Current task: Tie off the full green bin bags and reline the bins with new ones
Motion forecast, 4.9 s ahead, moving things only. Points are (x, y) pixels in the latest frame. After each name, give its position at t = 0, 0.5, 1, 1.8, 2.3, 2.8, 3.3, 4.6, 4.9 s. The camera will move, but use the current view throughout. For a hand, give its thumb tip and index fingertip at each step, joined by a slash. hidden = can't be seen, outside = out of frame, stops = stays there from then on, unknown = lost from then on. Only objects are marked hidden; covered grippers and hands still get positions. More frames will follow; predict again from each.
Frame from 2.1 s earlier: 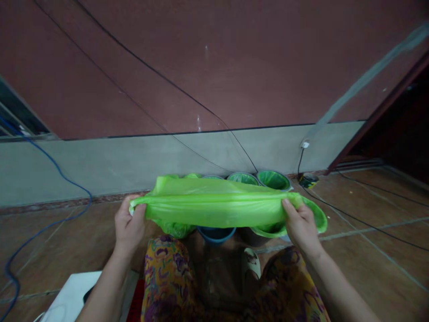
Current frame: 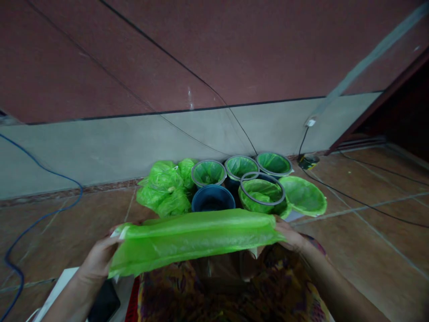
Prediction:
green plastic bin bag: (198, 237) (208, 208) (218, 209) (215, 209) (216, 205) (212, 204) (215, 208) stops
right hand: (263, 225)/(261, 226) (218, 213)/(219, 209) (223, 212)/(221, 207) (234, 209)/(232, 212) (218, 205)/(216, 202) (214, 197)/(214, 199) (238, 203)/(236, 204) (220, 197)/(220, 200) (229, 194)/(230, 198)

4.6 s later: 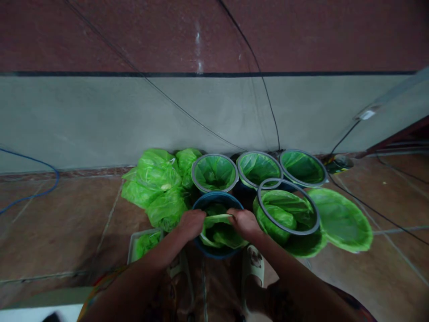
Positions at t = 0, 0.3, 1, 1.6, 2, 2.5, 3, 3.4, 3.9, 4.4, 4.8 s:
green plastic bin bag: (220, 231) (222, 231) (223, 235) (227, 236) (226, 233) (222, 240) (223, 236) (226, 245) (229, 229) stops
left hand: (199, 221)/(203, 223) (189, 214)/(192, 216) (208, 215)/(212, 217) (208, 208)/(211, 210) (183, 202)/(184, 203) (203, 205)/(205, 207) (196, 203)/(196, 207) (217, 212)/(218, 215) (201, 205)/(202, 209) (208, 205)/(208, 208) (209, 205)/(209, 209)
right hand: (229, 217)/(228, 220) (242, 213)/(241, 218) (227, 212)/(225, 214) (228, 218)/(225, 212) (253, 218)/(250, 220) (229, 216)/(231, 202) (239, 207)/(240, 205) (231, 207)/(227, 198) (250, 202)/(246, 204) (238, 212)/(235, 197) (235, 200)/(235, 206)

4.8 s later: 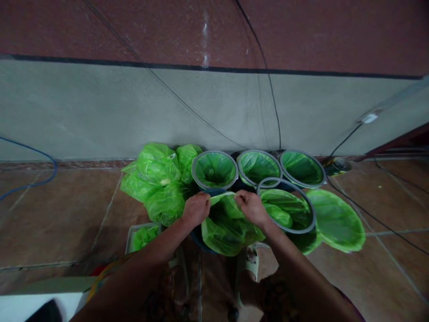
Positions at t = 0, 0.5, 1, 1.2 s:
green plastic bin bag: (228, 225) (223, 234) (226, 234) (226, 234)
right hand: (235, 197)/(235, 203) (242, 210)/(244, 193) (243, 202)/(242, 206) (235, 211)/(235, 199)

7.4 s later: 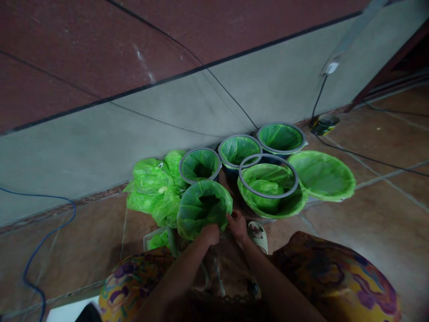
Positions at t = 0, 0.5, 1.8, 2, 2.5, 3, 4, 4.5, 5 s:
green plastic bin bag: (205, 208) (207, 210) (209, 224) (206, 225) (209, 225) (207, 223) (210, 217) stops
blue plastic bin: (205, 211) (206, 213) (205, 222) (202, 222) (204, 222) (202, 220) (205, 215) stops
left hand: (223, 233)/(218, 233) (189, 229)/(181, 220) (195, 203)/(195, 196) (195, 199)/(193, 191) (202, 193)/(205, 195) (201, 194)/(202, 194) (200, 192)/(199, 187) (191, 202)/(194, 194) (197, 192)/(199, 194)

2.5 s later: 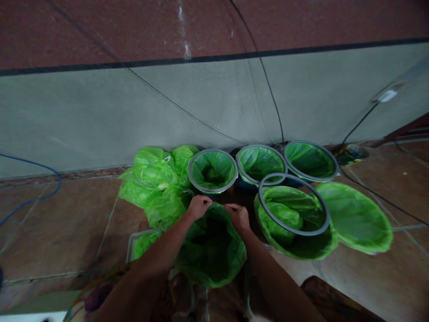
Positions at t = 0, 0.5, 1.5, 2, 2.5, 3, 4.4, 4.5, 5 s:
green plastic bin bag: (212, 244) (212, 243) (215, 234) (215, 236) (215, 235) (215, 234) (215, 236) stops
left hand: (211, 202)/(213, 205) (211, 205)/(211, 205) (208, 201)/(208, 194) (195, 209)/(200, 201) (205, 201)/(207, 202) (202, 212)/(204, 213) (201, 195)/(202, 196) (204, 198)/(204, 199) (195, 211)/(198, 205)
right hand: (226, 207)/(224, 207) (229, 207)/(226, 205) (238, 211)/(241, 205) (236, 212)/(233, 208) (230, 203)/(228, 202) (229, 210)/(226, 207) (240, 206)/(238, 204) (235, 200)/(233, 201) (230, 212)/(229, 211)

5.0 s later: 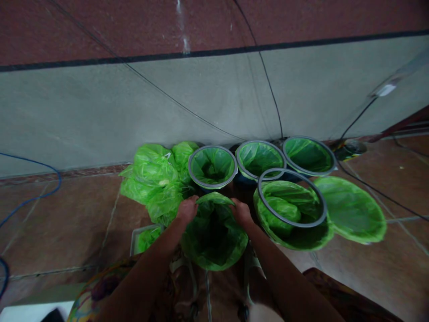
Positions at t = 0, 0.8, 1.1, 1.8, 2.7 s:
left hand: (196, 206)/(199, 200) (212, 197)/(212, 198) (209, 199)/(210, 199) (208, 203)/(210, 194) (194, 193)/(196, 197)
right hand: (230, 206)/(229, 205) (222, 198)/(219, 197) (225, 201)/(222, 201) (223, 201)/(223, 200) (232, 196)/(228, 196)

